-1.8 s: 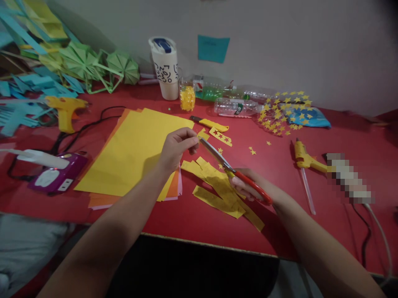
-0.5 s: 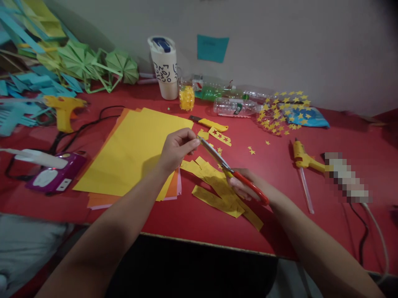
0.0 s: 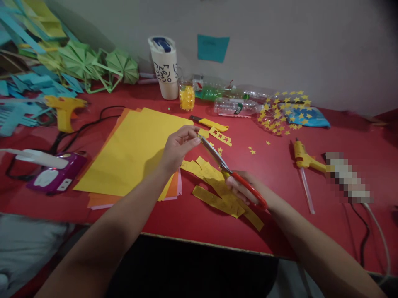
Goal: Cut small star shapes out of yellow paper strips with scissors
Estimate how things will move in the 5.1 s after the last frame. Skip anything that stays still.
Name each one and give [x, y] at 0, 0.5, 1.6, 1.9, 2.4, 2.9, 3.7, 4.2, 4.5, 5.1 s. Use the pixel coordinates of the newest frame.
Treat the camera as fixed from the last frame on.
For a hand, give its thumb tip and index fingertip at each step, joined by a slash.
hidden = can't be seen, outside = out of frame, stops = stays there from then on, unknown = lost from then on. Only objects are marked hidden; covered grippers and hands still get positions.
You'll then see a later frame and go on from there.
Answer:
red-handled scissors: [228, 171] [228, 172] [228, 171] [242, 157] [243, 155] [249, 154] [256, 145] [259, 145] [260, 145] [267, 140]
small yellow paper star: [199, 137] [200, 137] [201, 137] [212, 155] [227, 166] [227, 155] [219, 150] [218, 151] [226, 153] [244, 154]
left hand: [202, 140]/[195, 143] [202, 140]/[196, 143] [203, 140]/[196, 143] [215, 153]/[206, 156] [232, 169]/[222, 171] [229, 153]/[221, 156] [217, 146]/[210, 148] [217, 162]/[216, 151] [225, 157]/[227, 153] [228, 160]/[219, 156]
right hand: [220, 179]/[233, 187] [218, 180]/[234, 188] [217, 181]/[233, 187] [225, 166]/[235, 174] [226, 166]/[235, 171] [232, 156]/[244, 165] [238, 148]/[250, 160] [242, 146]/[254, 159] [241, 147]/[253, 159] [248, 142]/[257, 156]

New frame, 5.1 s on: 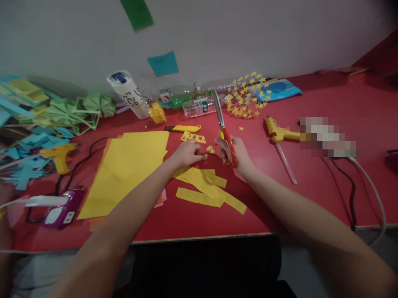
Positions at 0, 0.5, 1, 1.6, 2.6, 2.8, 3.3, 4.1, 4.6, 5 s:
red-handled scissors: [224, 131] [222, 134] [215, 140] [214, 139] [205, 157] [202, 157] [201, 160] stops
yellow paper strip with drawn star outlines: hidden [206, 184] [197, 182] [193, 163] [171, 153] [169, 152] [169, 154] [167, 155] [164, 157] [164, 158]
left hand: [206, 157]/[196, 156] [199, 181]/[200, 172] [195, 177]/[192, 178] [194, 161]/[190, 164] [177, 142]/[177, 146] [174, 139]/[173, 146] [174, 141]/[175, 146] stops
right hand: [209, 137]/[221, 147] [208, 140]/[220, 150] [202, 147]/[215, 154] [201, 148]/[216, 155] [192, 168]/[212, 167] [190, 168]/[212, 170] [189, 172]/[211, 172] [189, 169]/[208, 172] stops

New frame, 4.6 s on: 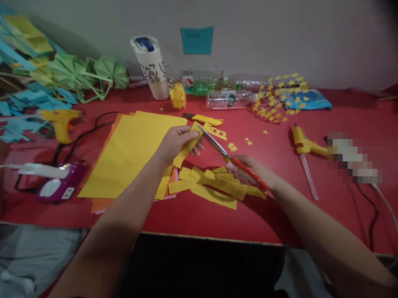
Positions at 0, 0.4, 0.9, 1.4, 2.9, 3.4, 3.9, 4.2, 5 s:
yellow paper strip with drawn star outlines: [188, 146] [188, 147] [185, 146] [186, 147] [198, 153] [203, 151] [204, 150] [202, 149] [184, 144]
left hand: [203, 133]/[200, 139] [201, 132]/[201, 139] [200, 135]/[199, 140] [200, 135]/[199, 140] [198, 133]/[193, 143] [200, 133]/[196, 144] [200, 134]/[195, 144] [201, 133]/[192, 143] [198, 130]/[195, 138]

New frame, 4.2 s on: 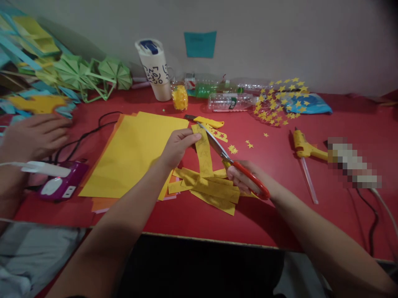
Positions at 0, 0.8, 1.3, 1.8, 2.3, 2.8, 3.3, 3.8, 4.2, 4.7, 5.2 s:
red-handled scissors: [229, 161] [232, 158] [234, 154] [242, 146] [258, 137] [246, 145] [243, 151] [227, 158] stops
yellow paper strip with drawn star outlines: [203, 151] [185, 145] [188, 141] [207, 165] [218, 151] [210, 145] [204, 133] [167, 119] [169, 119] [174, 119] [176, 120]
left hand: [202, 135]/[194, 145] [199, 132]/[197, 140] [192, 122]/[196, 125] [218, 159]/[212, 162] [227, 162]/[225, 165] [228, 156]/[225, 167] [220, 145]/[215, 154] [190, 122]/[193, 130] [193, 122]/[194, 133] [197, 127]/[196, 136] [200, 131]/[199, 139]
right hand: [222, 168]/[234, 178] [224, 166]/[237, 176] [232, 161]/[234, 176] [224, 159]/[235, 163] [237, 153]/[247, 158] [227, 159]/[235, 162] [225, 160]/[240, 166] [218, 173]/[233, 178] [220, 170]/[231, 178] [221, 168]/[230, 177] [219, 168]/[227, 179]

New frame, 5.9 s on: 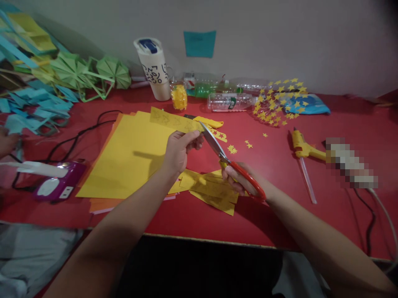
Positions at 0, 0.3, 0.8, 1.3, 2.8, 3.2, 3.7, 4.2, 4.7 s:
yellow paper strip with drawn star outlines: [177, 121] [177, 121] [177, 121] [176, 121] [181, 141] [181, 141] [180, 139] [172, 124] [177, 107]
left hand: [200, 132]/[194, 143] [200, 132]/[195, 142] [200, 131]/[197, 141] [200, 131]/[198, 139] [201, 131]/[203, 145] [199, 131]/[203, 145] [199, 130]/[203, 144] [195, 126]/[196, 139] [191, 122]/[189, 130]

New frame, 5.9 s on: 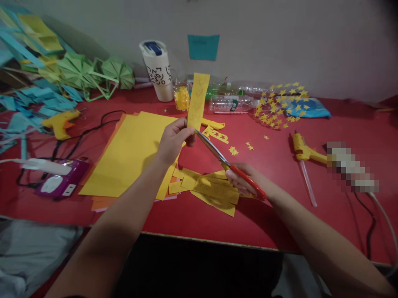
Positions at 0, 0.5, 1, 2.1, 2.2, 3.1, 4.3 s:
yellow paper strip with drawn star outlines: [198, 102] [198, 102] [198, 103] [175, 105] [174, 108] [177, 118] [177, 116]
left hand: [194, 129]/[192, 133] [194, 129]/[191, 134] [193, 129]/[191, 134] [199, 130]/[198, 131] [200, 131]/[199, 134] [201, 136]/[199, 143] [200, 136]/[198, 140]
right hand: [217, 175]/[233, 180] [217, 175]/[232, 180] [217, 175]/[233, 180] [221, 171]/[232, 179] [221, 171]/[231, 179] [218, 170]/[229, 179] [223, 168]/[232, 179]

